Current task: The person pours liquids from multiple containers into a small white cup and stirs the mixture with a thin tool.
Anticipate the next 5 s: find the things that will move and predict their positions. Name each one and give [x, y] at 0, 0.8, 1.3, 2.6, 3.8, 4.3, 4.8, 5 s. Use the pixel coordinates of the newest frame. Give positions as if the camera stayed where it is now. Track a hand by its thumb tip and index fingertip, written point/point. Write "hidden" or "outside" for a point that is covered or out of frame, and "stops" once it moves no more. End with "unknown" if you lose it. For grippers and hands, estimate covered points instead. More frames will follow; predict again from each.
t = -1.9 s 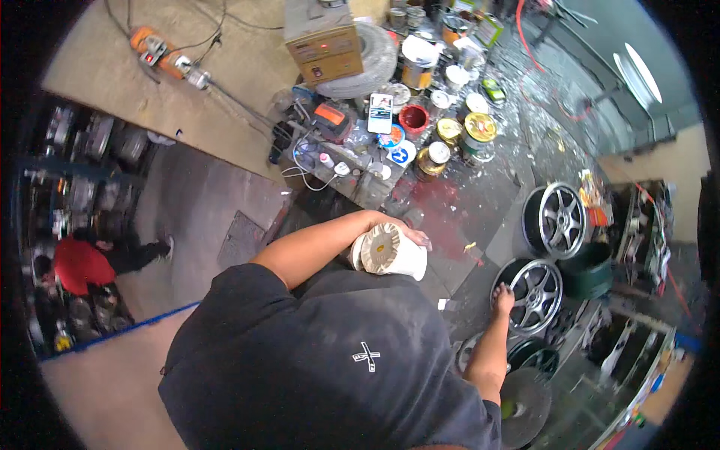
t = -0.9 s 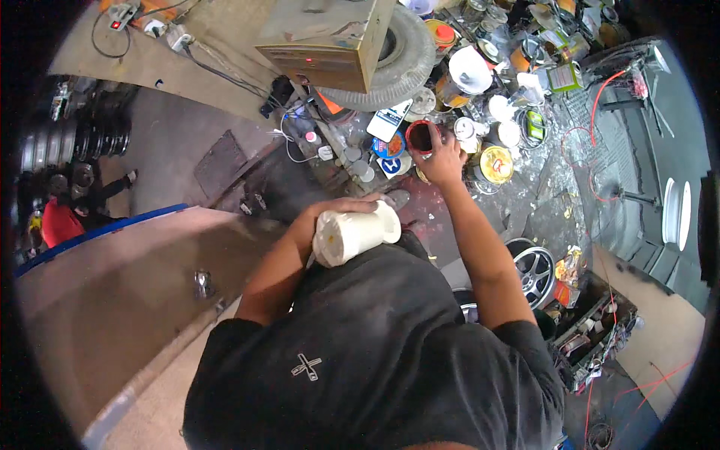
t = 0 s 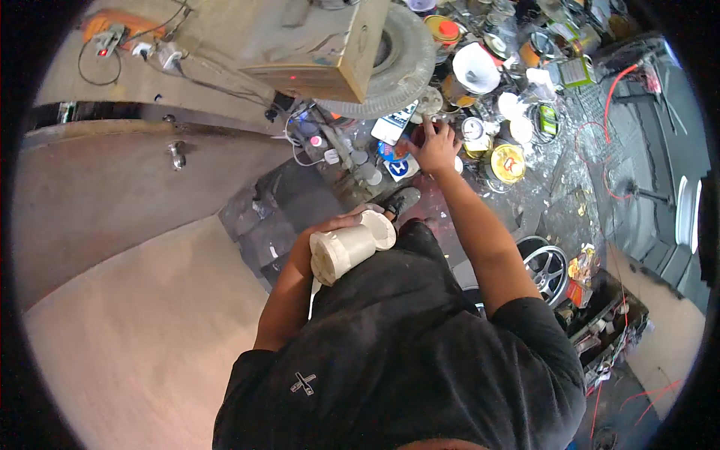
plastic cup with yellow-stained cover: [339, 254] [483, 240] [554, 279] [623, 195] [549, 160] [513, 147] [419, 87] [417, 83]
grayish plastic cup with handwritten cover: hidden hidden hidden [591, 186] [581, 245] [541, 261] [521, 285] [520, 287]
covered cup of white paint: [378, 231] hidden hidden [609, 177] [570, 213] [539, 221] [512, 248] [508, 250]
right hand: [406, 145]/[425, 115] [467, 252]/[501, 207] [536, 289]/[562, 253] [625, 195]/[632, 186] [556, 173]/[535, 143] [519, 156]/[503, 122] [428, 98]/[406, 60] [427, 94]/[407, 57]

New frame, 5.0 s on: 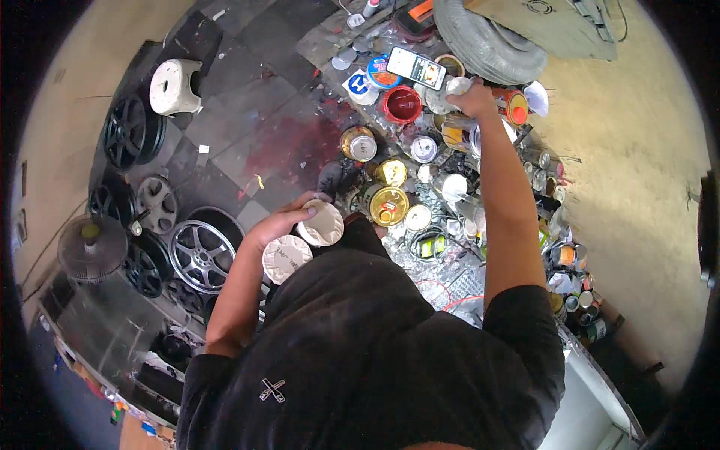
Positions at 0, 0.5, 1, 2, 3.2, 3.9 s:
grayish plastic cup with handwritten cover: [287, 259] [292, 254] [352, 241] [448, 269] [412, 209] [387, 250]
covered cup of white paint: [321, 223] [329, 219] [396, 216] [407, 248] [336, 134] [307, 38]
left hand: [316, 210]/[328, 200] [324, 207]/[336, 198] [372, 183]/[379, 184] [371, 182]/[388, 191] [320, 159]/[325, 120] [312, 53]/[281, 35]
right hand: [446, 99]/[476, 81] [414, 109]/[441, 81] [344, 257]/[357, 200] [437, 272]/[461, 259] [397, 213]/[433, 207] [374, 254]/[409, 248]

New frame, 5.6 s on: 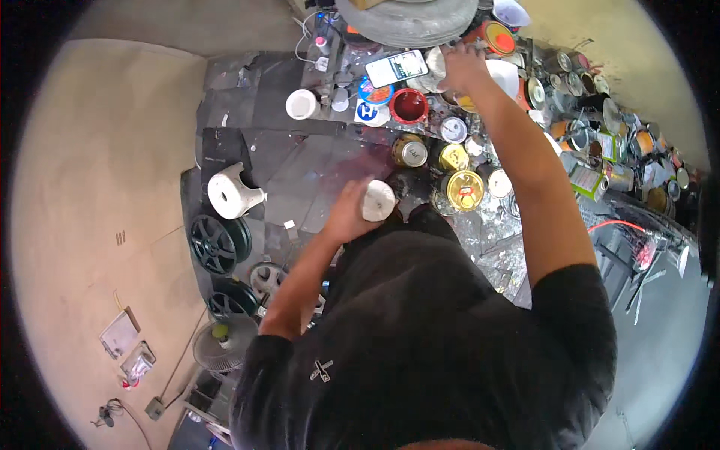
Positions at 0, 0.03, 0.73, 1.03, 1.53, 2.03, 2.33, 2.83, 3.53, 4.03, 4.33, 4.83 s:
plastic cup with yellow-stained cover: [435, 66] [431, 67] [470, 211] [486, 263] [476, 254] [500, 227] [552, 200] [561, 154] [567, 162] hidden hidden hidden
grayish plastic cup with handwritten cover: [378, 201] [370, 203] [407, 101] [445, 58] [435, 53] [449, 55] [449, 55] [449, 55] [449, 55] hidden hidden hidden
left hand: [382, 223]/[373, 179] [376, 225]/[365, 182] [411, 124]/[397, 83] [446, 76]/[439, 45] [433, 70]/[424, 36] [422, 94]/[410, 67] [429, 221]/[435, 202] [437, 278]/[427, 262] [432, 240]/[425, 225] [433, 216]/[427, 202] [457, 213]/[455, 197] [458, 202]/[455, 186]
right hand: [441, 79]/[444, 46] [441, 76]/[444, 43] [461, 228]/[481, 194] [476, 271]/[504, 258] [461, 263]/[490, 246] [491, 241]/[518, 223] [544, 202]/[568, 196] [552, 157]/[571, 148] [504, 233]/[516, 227] [469, 250]/[472, 248] [463, 258]/[466, 250] [459, 255]/[463, 247]

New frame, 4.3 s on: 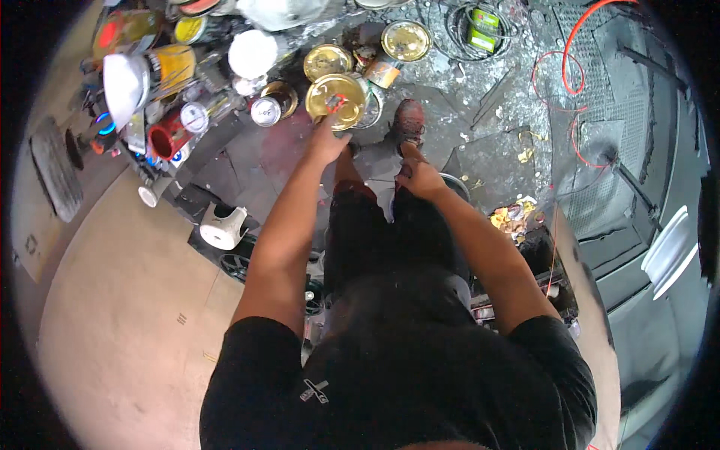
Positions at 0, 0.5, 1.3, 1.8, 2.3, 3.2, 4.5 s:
green and white can with gold top: [335, 101] [335, 102] [303, 155] [297, 144] stops
large paint-streaked yellow and red can: [371, 107] [371, 107] [371, 107] [372, 109] [370, 130] [343, 214] [330, 216]
round paint can lid with white underside: hidden hidden [358, 107] [369, 107] [371, 133] [309, 233] [296, 268]
left hand: [349, 134]/[337, 116] [350, 116]/[335, 100] [311, 160]/[299, 158] [352, 122]/[340, 107] [359, 133]/[346, 129] [324, 192]/[332, 189] [326, 168]/[340, 152]
right hand: [397, 179]/[402, 162] [403, 170]/[410, 153] [385, 147]/[392, 144] [386, 124]/[394, 116] [381, 131]/[389, 127] [399, 79]/[419, 68] unknown

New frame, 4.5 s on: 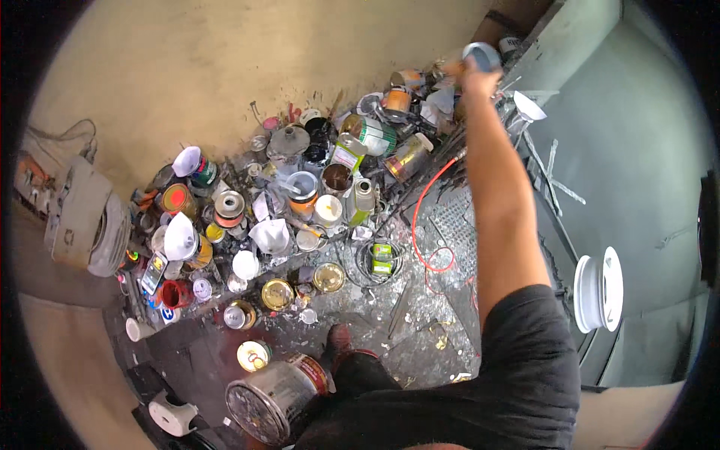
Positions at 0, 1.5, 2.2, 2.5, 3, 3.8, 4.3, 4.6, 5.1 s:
large paint-streaked yellow and red can: [281, 395] [328, 352] [331, 348] [339, 347] [335, 355] [336, 315] [322, 285] [313, 264] [311, 258]
round paint can lid with white underside: [257, 413] [294, 389] [317, 385] [319, 398] [305, 407] [195, 368] [190, 377] [173, 372] [171, 369]
left hand: [277, 349]/[285, 342] [319, 420]/[280, 357] [305, 402]/[280, 349] [342, 417]/[302, 344] [324, 424]/[293, 357] [160, 370]/[175, 328] [178, 373]/[196, 362] [164, 367]/[183, 357] [164, 364]/[182, 354]
right hand: [470, 59]/[487, 65] [361, 313]/[327, 335] [373, 305]/[332, 324] [376, 307]/[338, 328] [372, 312]/[337, 338] [384, 307]/[348, 313] unknown

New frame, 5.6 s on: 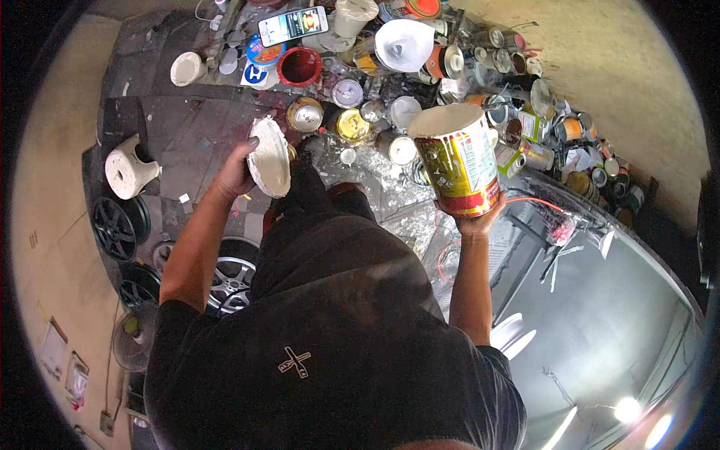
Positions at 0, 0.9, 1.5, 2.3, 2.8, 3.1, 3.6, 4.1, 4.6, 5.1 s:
large paint-streaked yellow and red can: [457, 160] [462, 172] [456, 173] [454, 178] [440, 196] [378, 215] [365, 167] [358, 164] stops
round paint can lid with white underside: [269, 156] [315, 140] [457, 115] [463, 139] [459, 198] [365, 191] [356, 161] stops
left hand: [253, 138]/[277, 137] [321, 136]/[335, 101] [466, 145]/[506, 97] [467, 175]/[520, 157] [450, 234]/[504, 208] [390, 228]/[421, 193] [361, 184]/[374, 155] [324, 231]/[327, 212] [299, 127]/[294, 123] [347, 22]/outside
right hand: [508, 191]/[480, 168] [509, 210]/[485, 182] [496, 219]/[469, 181] [481, 212]/[461, 179] [442, 204]/[435, 176] [396, 229]/[383, 211] [340, 213]/[326, 218] [348, 223]/[353, 217] [369, 241]/[367, 240] [389, 243]/[388, 240]

